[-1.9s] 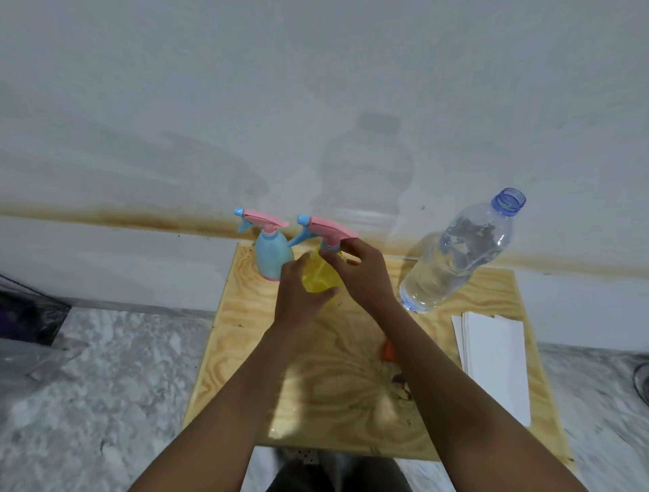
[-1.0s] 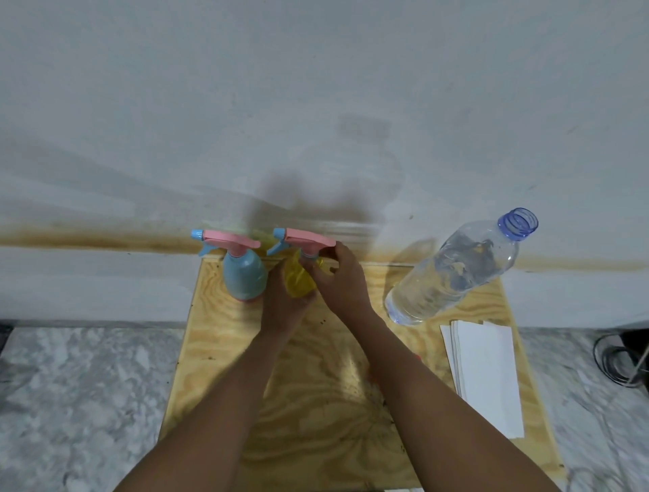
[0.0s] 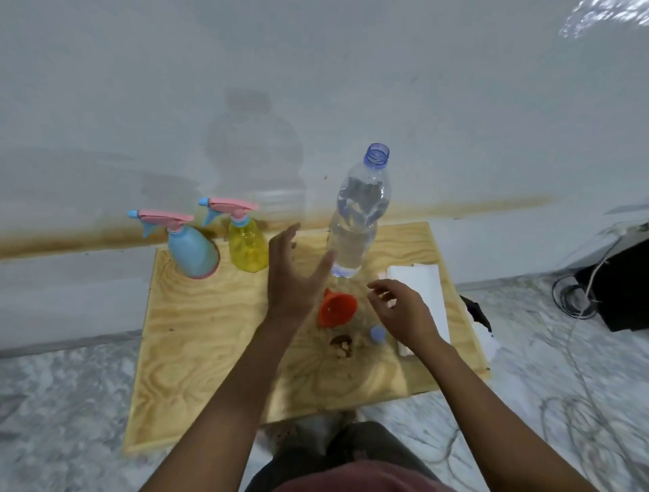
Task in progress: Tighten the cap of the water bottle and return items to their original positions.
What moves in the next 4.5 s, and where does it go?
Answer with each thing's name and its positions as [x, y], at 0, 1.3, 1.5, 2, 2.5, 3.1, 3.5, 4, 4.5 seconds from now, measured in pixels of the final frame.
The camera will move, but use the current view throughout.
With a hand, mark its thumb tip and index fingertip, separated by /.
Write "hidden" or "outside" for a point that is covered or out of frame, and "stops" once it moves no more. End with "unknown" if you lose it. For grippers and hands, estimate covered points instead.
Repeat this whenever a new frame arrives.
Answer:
blue bottle cap: [377, 334] [417, 225] [419, 153] [377, 152] [375, 154] [371, 155] [370, 154] [368, 155] [363, 155]
left hand: [333, 252]/[300, 226] [387, 194]/[353, 165] [386, 194]/[353, 166] [384, 192]/[349, 165] [384, 192]/[349, 165] [385, 194]/[351, 166] [385, 193]/[352, 164] [388, 196]/[350, 163] [330, 277]/[311, 298]
right hand: [370, 295]/[368, 288] [404, 236]/[400, 217] [405, 166]/[399, 141] [374, 156]/[360, 140] [374, 157]/[358, 141] [369, 161]/[359, 139] [361, 155]/[359, 147] [372, 153]/[366, 145] [360, 236]/[371, 200]

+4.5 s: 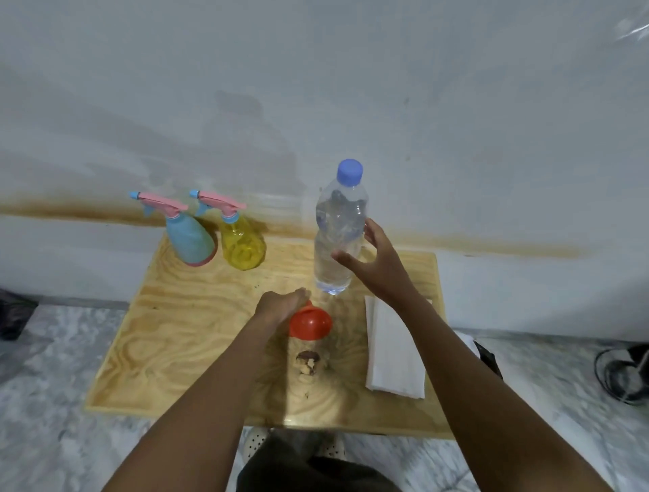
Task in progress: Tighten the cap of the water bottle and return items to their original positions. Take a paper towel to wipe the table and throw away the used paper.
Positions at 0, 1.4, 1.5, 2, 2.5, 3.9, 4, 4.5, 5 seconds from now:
blue bottle cap: [350, 171] [340, 146] [336, 149] [342, 142] stops
clear plastic water bottle: [340, 231] [330, 202] stops
red funnel: [310, 323] [292, 253] [293, 254] stops
white paper towel sheet: [396, 350] [396, 350] [396, 350] [396, 350] [396, 350] [396, 350] [397, 334] [420, 334] [436, 332]
left hand: [308, 289]/[289, 307] [288, 244]/[285, 244] [289, 245]/[286, 244] [293, 252]/[281, 242] [350, 344]/[338, 319] [378, 353]/[378, 335] [378, 356]/[378, 336] stops
right hand: [331, 252]/[357, 219] [314, 207]/[343, 185] [313, 208]/[342, 184] [309, 206]/[347, 179] [403, 310]/[401, 307] [398, 346]/[401, 348] [402, 346]/[402, 348] [455, 329]/[452, 329] [470, 308]/[467, 307]

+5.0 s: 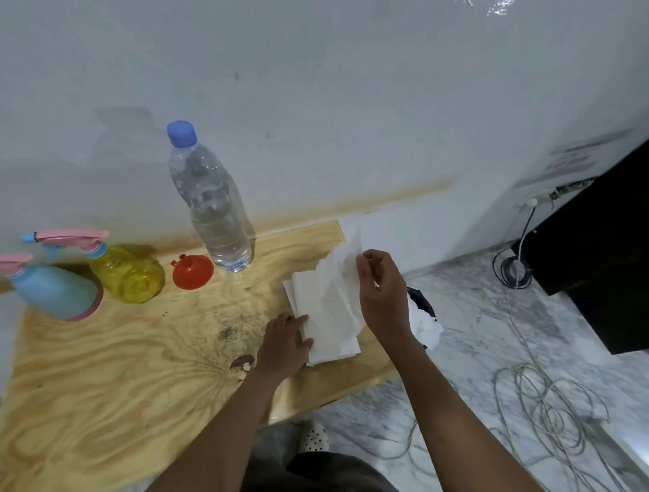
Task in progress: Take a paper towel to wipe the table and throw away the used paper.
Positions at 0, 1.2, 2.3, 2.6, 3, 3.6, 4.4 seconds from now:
white paper towel sheet: [337, 291] [309, 289] [135, 363] [104, 360] [105, 349] [93, 362] [68, 356]
left hand: [312, 337]/[306, 314] [276, 320]/[285, 314] [96, 363]/[102, 367] [84, 394]/[51, 388] [80, 415]/[33, 384] stops
right hand: [362, 259]/[359, 259] [344, 221]/[340, 221] [151, 339]/[143, 337] [123, 345]/[113, 341] [121, 344]/[116, 332] [109, 373]/[102, 349] [75, 362]/[59, 347]

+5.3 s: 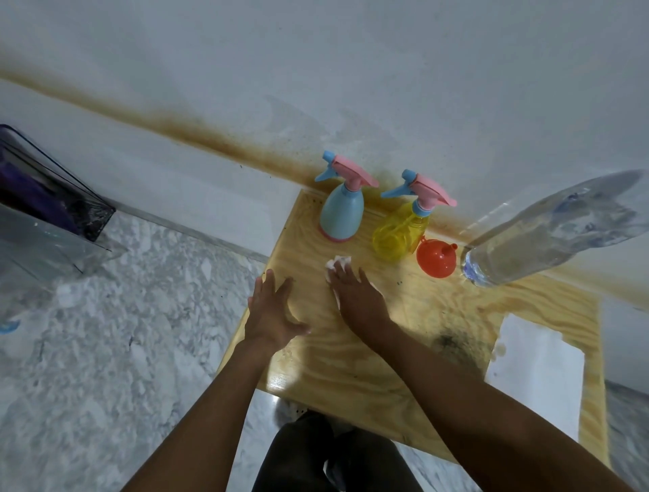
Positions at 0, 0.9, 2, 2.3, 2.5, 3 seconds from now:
white paper towel sheet: [338, 272] [357, 306] outside outside outside [638, 450]
left hand: [313, 326]/[287, 275] [313, 328]/[288, 276] [581, 433]/[566, 383] [576, 416]/[560, 372] [569, 409]/[555, 374] [562, 406]/[552, 370]
right hand: [343, 289]/[335, 278] [361, 326]/[346, 307] outside outside outside outside

